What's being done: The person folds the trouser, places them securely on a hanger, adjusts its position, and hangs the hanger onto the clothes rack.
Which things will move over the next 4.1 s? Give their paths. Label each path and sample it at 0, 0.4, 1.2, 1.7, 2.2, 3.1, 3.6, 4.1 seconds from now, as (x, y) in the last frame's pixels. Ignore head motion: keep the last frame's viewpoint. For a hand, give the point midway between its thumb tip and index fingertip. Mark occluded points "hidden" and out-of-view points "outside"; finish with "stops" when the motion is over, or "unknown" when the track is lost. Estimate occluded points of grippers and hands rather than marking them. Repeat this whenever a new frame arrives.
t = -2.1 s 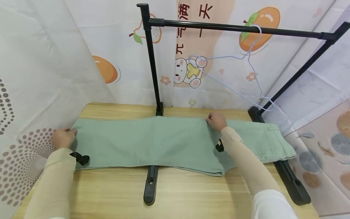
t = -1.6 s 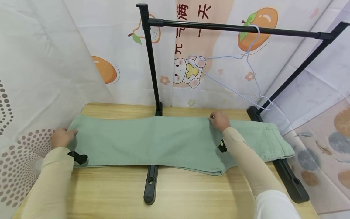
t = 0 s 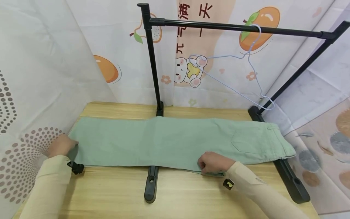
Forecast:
left hand: (67, 145) (83, 135) (109, 136) stops
right hand: (203, 175) (192, 163) (201, 162) (226, 149) (234, 151) (216, 115) (221, 123) (250, 125)

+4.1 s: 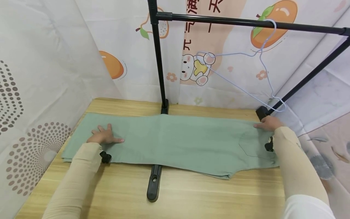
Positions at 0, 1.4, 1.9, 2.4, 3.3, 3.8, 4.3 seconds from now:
left hand: (114, 133) (113, 133) (114, 133) (127, 134) unknown
right hand: (258, 126) (240, 119) (241, 127) (252, 129) (231, 123) (190, 120) (191, 118)

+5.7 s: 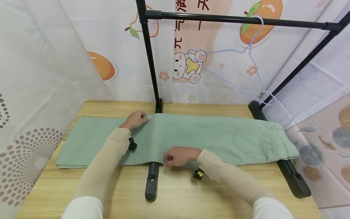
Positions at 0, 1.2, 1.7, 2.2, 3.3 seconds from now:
left hand: (145, 120) (110, 139) (111, 142) (86, 136) (81, 127)
right hand: (164, 164) (225, 143) (226, 149) (247, 138) (256, 124)

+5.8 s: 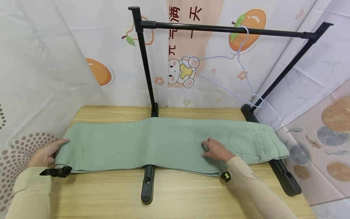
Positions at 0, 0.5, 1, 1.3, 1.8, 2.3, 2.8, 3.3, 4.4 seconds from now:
light green trousers: hidden (173, 143) (174, 144) (176, 144) (179, 144) (181, 144) (183, 144) (184, 144) (189, 138)
right hand: (200, 152) (200, 153) (199, 152) (198, 152) (198, 152) (198, 152) (199, 152) (199, 151) (163, 146)

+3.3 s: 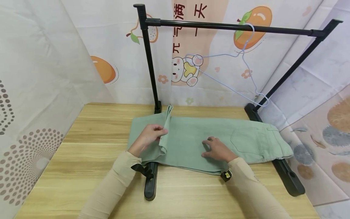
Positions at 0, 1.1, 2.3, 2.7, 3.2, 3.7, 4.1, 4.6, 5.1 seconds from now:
light green trousers: (187, 142) (192, 136) (200, 139) (204, 141) (193, 150) (180, 147) (163, 152) (168, 149) (179, 147)
left hand: (166, 132) (169, 132) (162, 148) (145, 149) (129, 150) (103, 136) (81, 149) (93, 152) (110, 152)
right hand: (202, 150) (167, 144) (174, 144) (178, 138) (186, 136) (174, 133) (156, 139) (173, 132) (203, 125)

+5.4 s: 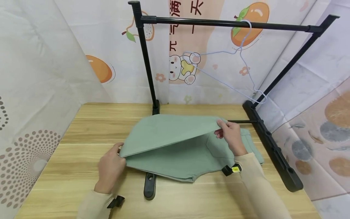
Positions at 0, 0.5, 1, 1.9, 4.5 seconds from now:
light green trousers: (183, 145) (183, 146) (182, 150) (185, 149) (200, 151)
left hand: (117, 153) (117, 154) (114, 155) (121, 153) (146, 156)
right hand: (217, 125) (215, 143) (203, 143) (215, 122) (250, 146)

